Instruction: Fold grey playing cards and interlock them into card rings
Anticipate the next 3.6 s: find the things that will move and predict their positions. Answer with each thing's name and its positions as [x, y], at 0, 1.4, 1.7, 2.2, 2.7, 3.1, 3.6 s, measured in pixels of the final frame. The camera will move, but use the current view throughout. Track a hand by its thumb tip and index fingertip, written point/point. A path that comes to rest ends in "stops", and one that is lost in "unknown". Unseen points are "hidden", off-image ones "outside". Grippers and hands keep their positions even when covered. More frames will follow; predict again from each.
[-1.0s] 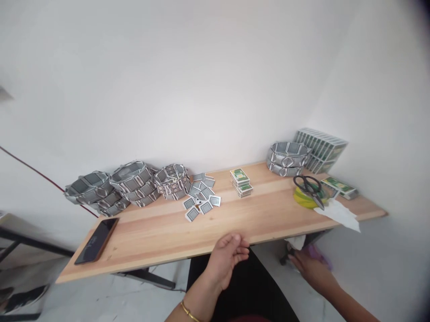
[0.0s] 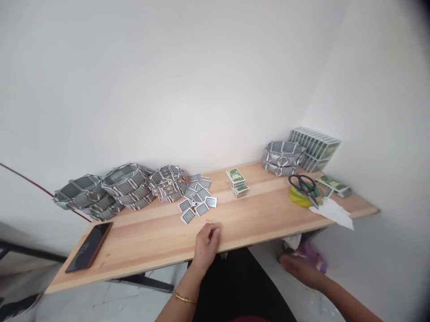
shorter stack of green card boxes: [241, 190] [241, 190] [239, 192] [235, 192] [233, 194] [236, 191] [239, 188]
right hand: [283, 262]/[289, 268] [242, 188]/[225, 172] [244, 191]/[227, 171] [243, 193]/[224, 176] [228, 188]/[238, 163] [231, 194]/[247, 174] [237, 192]/[245, 175]

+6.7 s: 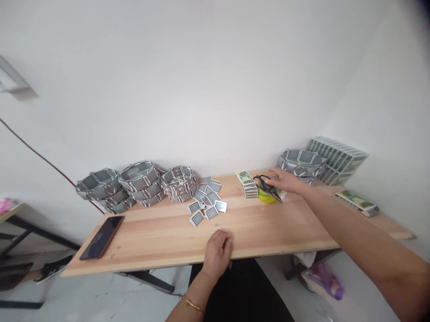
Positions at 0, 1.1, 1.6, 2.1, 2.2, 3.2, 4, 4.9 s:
taller stack of green card boxes: [245, 180] [245, 180] [245, 180] [245, 180] [245, 180] [245, 180] [242, 177] [320, 193]
green playing card box: [350, 199] hidden hidden [349, 186] [341, 188] [246, 214] stops
right hand: [268, 179]/[270, 171] [312, 163]/[310, 162] unknown

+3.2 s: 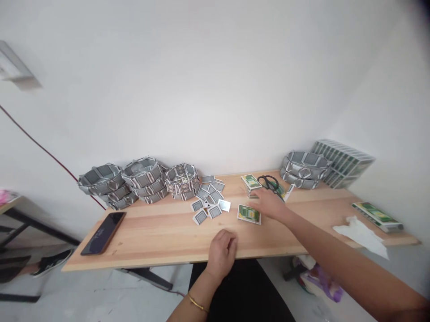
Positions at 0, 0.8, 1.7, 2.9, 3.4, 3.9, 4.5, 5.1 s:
taller stack of green card boxes: [251, 182] [247, 177] [325, 195] hidden [344, 193] [349, 194] [355, 195] [355, 195]
shorter stack of green card boxes: [253, 193] [253, 193] [253, 193] [253, 193] [253, 193] [253, 193] [253, 193] [245, 185]
right hand: [248, 203]/[251, 196] [249, 188]/[238, 168] [334, 202]/[317, 182] unknown

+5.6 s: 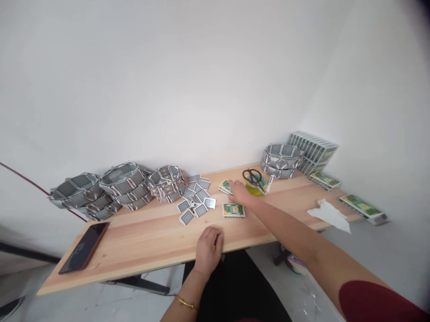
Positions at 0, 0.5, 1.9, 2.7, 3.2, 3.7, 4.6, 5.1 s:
shorter stack of green card boxes: [226, 188] [303, 168] [332, 174] stops
green playing card box: [234, 210] [234, 210] [234, 210] [234, 210] [234, 210] [234, 211] [236, 204] [234, 200]
black scissors: [254, 179] [254, 179] [254, 179] [255, 166] stops
yellow tape roll: [255, 188] [255, 188] [255, 188] [255, 177] stops
pile of folded grey cards: [196, 199] [196, 199] [196, 199] [196, 199] [196, 199] [196, 199] [197, 198] [204, 194]
left hand: [221, 236]/[224, 237] [221, 235]/[224, 236] [222, 235]/[225, 236] [221, 236]/[225, 238] [222, 236]/[225, 237] [222, 236]/[225, 238] [197, 222]/[180, 206] [221, 219]/[214, 201]
right hand: [230, 195]/[228, 184] [303, 176]/[306, 163] [281, 175]/[282, 175] [253, 173]/[256, 173] [268, 169]/[265, 171] [241, 204]/[235, 197] [237, 206]/[237, 197] [239, 203]/[239, 196]

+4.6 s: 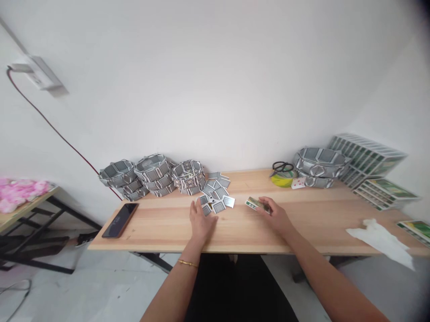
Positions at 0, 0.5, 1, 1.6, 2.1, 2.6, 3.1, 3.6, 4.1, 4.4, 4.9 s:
green playing card box: [257, 206] [255, 202] [258, 198] [244, 192] [232, 177] [231, 178] [227, 182] [225, 179] [222, 181] [222, 179] [228, 181]
black scissors: [283, 168] [283, 168] [283, 168] [283, 168] [283, 168] [283, 168] [283, 168] [283, 163] [277, 210] [276, 201] [276, 201]
pile of folded grey cards: [216, 193] [223, 191] [228, 187] [229, 184] stops
left hand: [214, 217]/[200, 199] [239, 218]/[233, 199] [235, 202]/[230, 187] [234, 195]/[234, 187] [235, 185]/[234, 178] [225, 178]/[232, 176] [223, 179]/[229, 178] [221, 178]/[230, 177] [215, 178]/[229, 178] [215, 176]/[230, 178] [226, 182]/[230, 179]
right hand: [258, 208]/[259, 199] [261, 206]/[261, 199] [262, 203]/[263, 197] [249, 194]/[247, 191] [237, 182]/[237, 176] [232, 192]/[235, 181] [254, 173]/[252, 171] [282, 165]/[276, 164] [279, 212]/[275, 205] [237, 181]/[235, 179] [235, 188]/[232, 180]

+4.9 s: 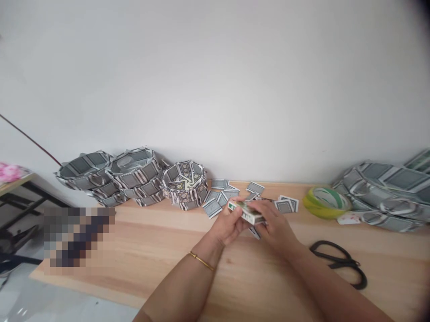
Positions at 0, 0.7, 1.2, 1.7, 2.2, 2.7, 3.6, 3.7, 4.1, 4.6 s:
green playing card box: [246, 211] [240, 238] [226, 254] [226, 251] [225, 256] [227, 259] [225, 256] [227, 256] [229, 259] [238, 264]
black scissors: [334, 260] [329, 265] [327, 290] outside outside outside [304, 291] [311, 291] [344, 293] [344, 293]
left hand: [239, 207]/[244, 199] [233, 228]/[250, 231] [212, 236]/[235, 241] [211, 234]/[233, 238] [210, 235]/[234, 243] [212, 237]/[238, 247] [210, 236]/[232, 240] [211, 236]/[233, 240] [217, 242]/[231, 235] [236, 264]/[239, 242]
right hand: [252, 216]/[248, 203] [326, 254]/[310, 237] [330, 304]/[319, 276] outside/[254, 296] [291, 298]/[246, 292] outside/[248, 302] [297, 289]/[286, 261] unknown

